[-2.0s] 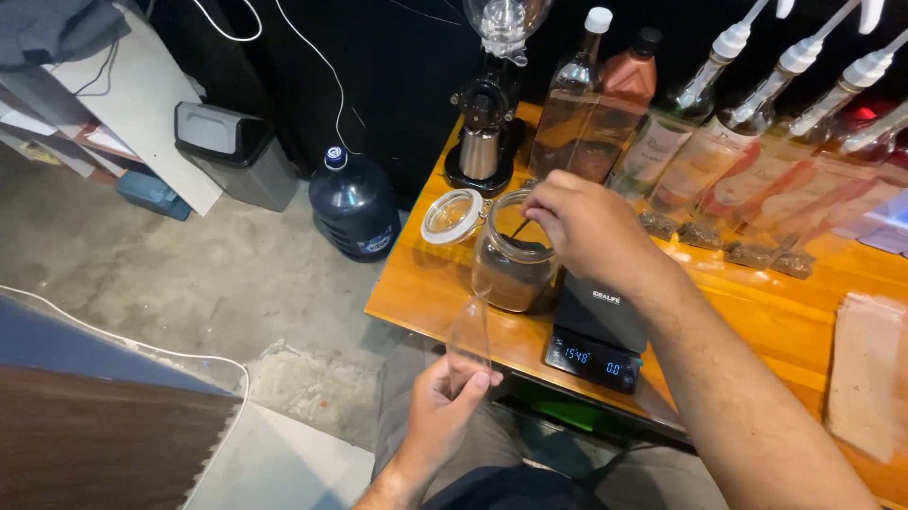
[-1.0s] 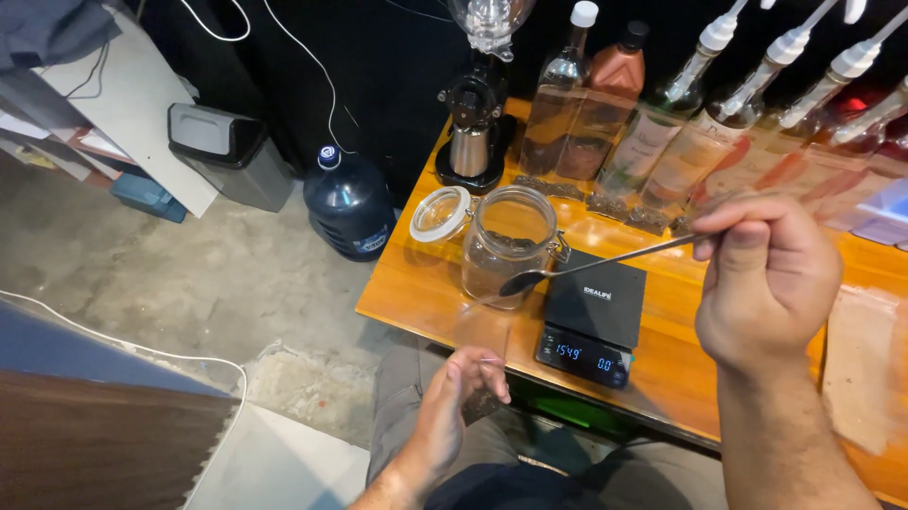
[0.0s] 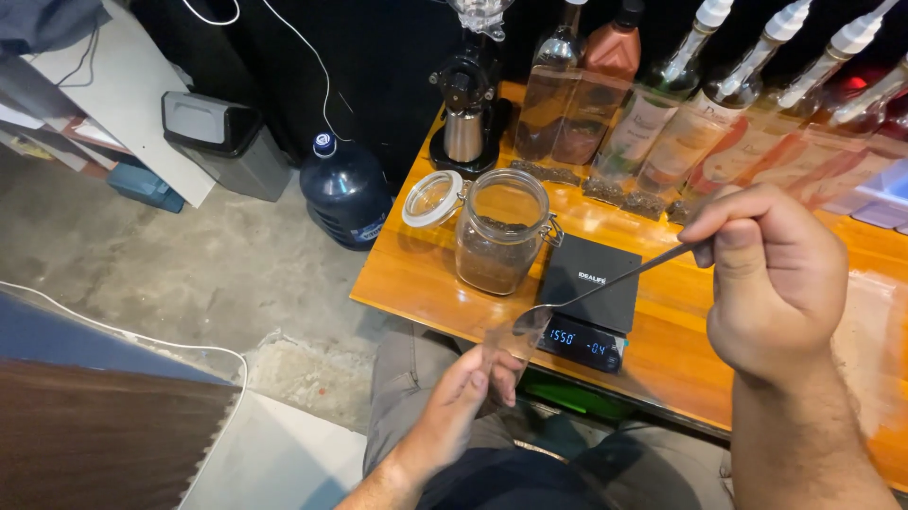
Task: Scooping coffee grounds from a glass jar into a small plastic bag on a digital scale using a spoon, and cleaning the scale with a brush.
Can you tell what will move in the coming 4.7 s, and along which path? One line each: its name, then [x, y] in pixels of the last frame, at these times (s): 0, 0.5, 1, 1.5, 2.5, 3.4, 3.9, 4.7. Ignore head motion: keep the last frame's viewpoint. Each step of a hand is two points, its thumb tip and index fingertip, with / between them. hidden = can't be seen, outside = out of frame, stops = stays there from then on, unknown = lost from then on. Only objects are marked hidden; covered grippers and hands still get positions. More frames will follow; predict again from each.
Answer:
long metal spoon: [613, 282] [531, 320] [513, 352] [534, 328] [591, 184] [506, 352] [531, 318] [595, 195]
small clear plastic bag: [511, 347] [513, 339] [509, 364] [514, 349] [487, 331] [500, 353] [505, 351] [483, 336]
left hand: [482, 373]/[518, 368] [499, 382]/[519, 363] [491, 368]/[533, 382] [487, 365]/[529, 379] [455, 349]/[508, 360] [479, 355]/[523, 370] [480, 355]/[523, 371] [466, 350]/[511, 365]
right hand: [733, 219]/[695, 235] [571, 257]/[552, 278] [516, 305]/[555, 324] [558, 256]/[565, 290] [692, 141]/[671, 174] [522, 305]/[534, 320] [553, 252]/[564, 279] [673, 157]/[660, 181]

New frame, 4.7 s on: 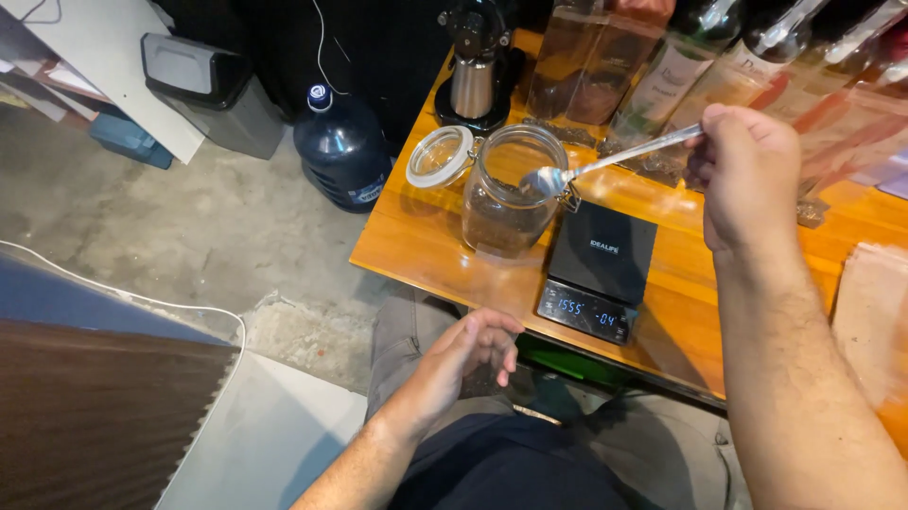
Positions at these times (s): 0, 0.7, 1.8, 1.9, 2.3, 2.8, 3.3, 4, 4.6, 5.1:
long metal spoon: [617, 157] [548, 172] stops
small clear plastic bag: [490, 305] [515, 314] [746, 288] [730, 290] [726, 267] [633, 242] [633, 245] [633, 245] [640, 236] [783, 191]
left hand: [475, 320]/[521, 336] [512, 318]/[541, 319] [562, 378]/[554, 392] [544, 377]/[532, 391] [519, 373]/[510, 384] [519, 373]/[501, 382] [519, 368]/[504, 377] [513, 370]/[505, 376] [514, 368]/[501, 373] [513, 367]/[496, 373]
right hand: [711, 115]/[694, 142] [535, 295]/[536, 272] [780, 295]/[770, 294] [749, 298]/[750, 287] [736, 259]/[726, 257] [709, 236]/[710, 226] [768, 285]/[774, 278] [763, 287]/[774, 276] [687, 271]/[683, 243] [806, 221]/[807, 213]

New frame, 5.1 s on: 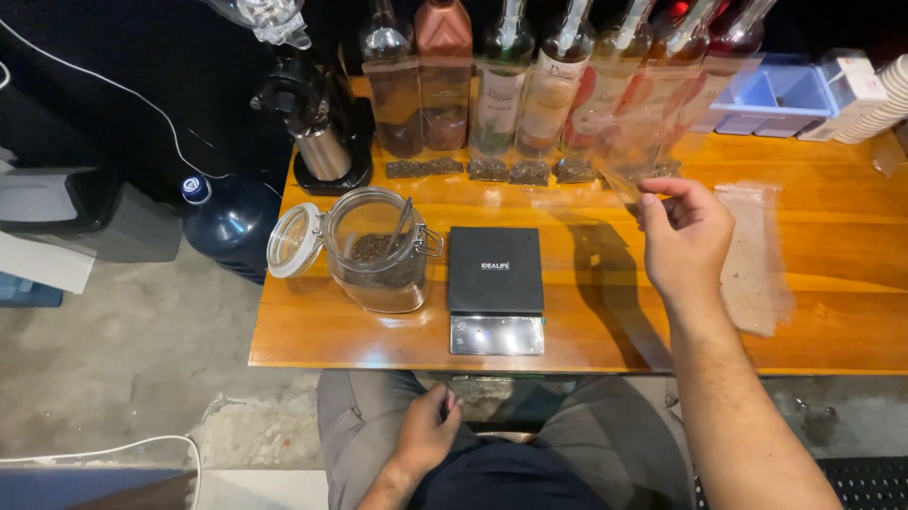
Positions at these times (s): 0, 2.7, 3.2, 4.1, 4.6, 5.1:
orange-handled brush: hidden hidden outside [500, 397] [538, 449] [584, 353]
right hand: [648, 194]/[646, 187] outside outside [608, 384]/[611, 389] [529, 453]/[521, 443] [580, 367]/[573, 347]

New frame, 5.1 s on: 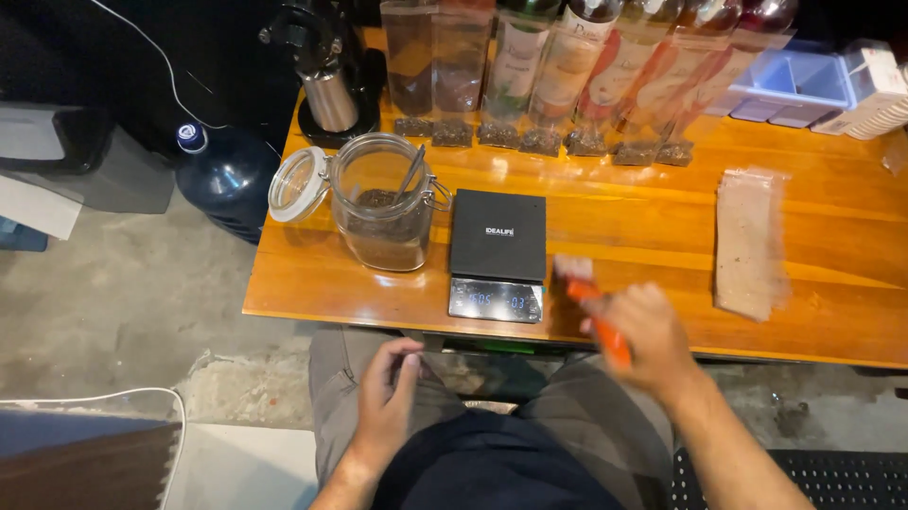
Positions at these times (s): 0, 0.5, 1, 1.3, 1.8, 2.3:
orange-handled brush: [593, 312] [442, 323] [351, 415] [316, 387] [312, 323] [751, 170]
left hand: [410, 356]/[420, 348] [308, 357]/[301, 345] [196, 400]/[201, 392] [235, 387]/[220, 383] [214, 408]/[199, 401] [368, 385]/[377, 394]
right hand: [587, 325]/[582, 306] [432, 346]/[429, 326] [350, 414]/[358, 398] [307, 408]/[313, 394] [309, 346]/[310, 345] [795, 166]/[769, 161]

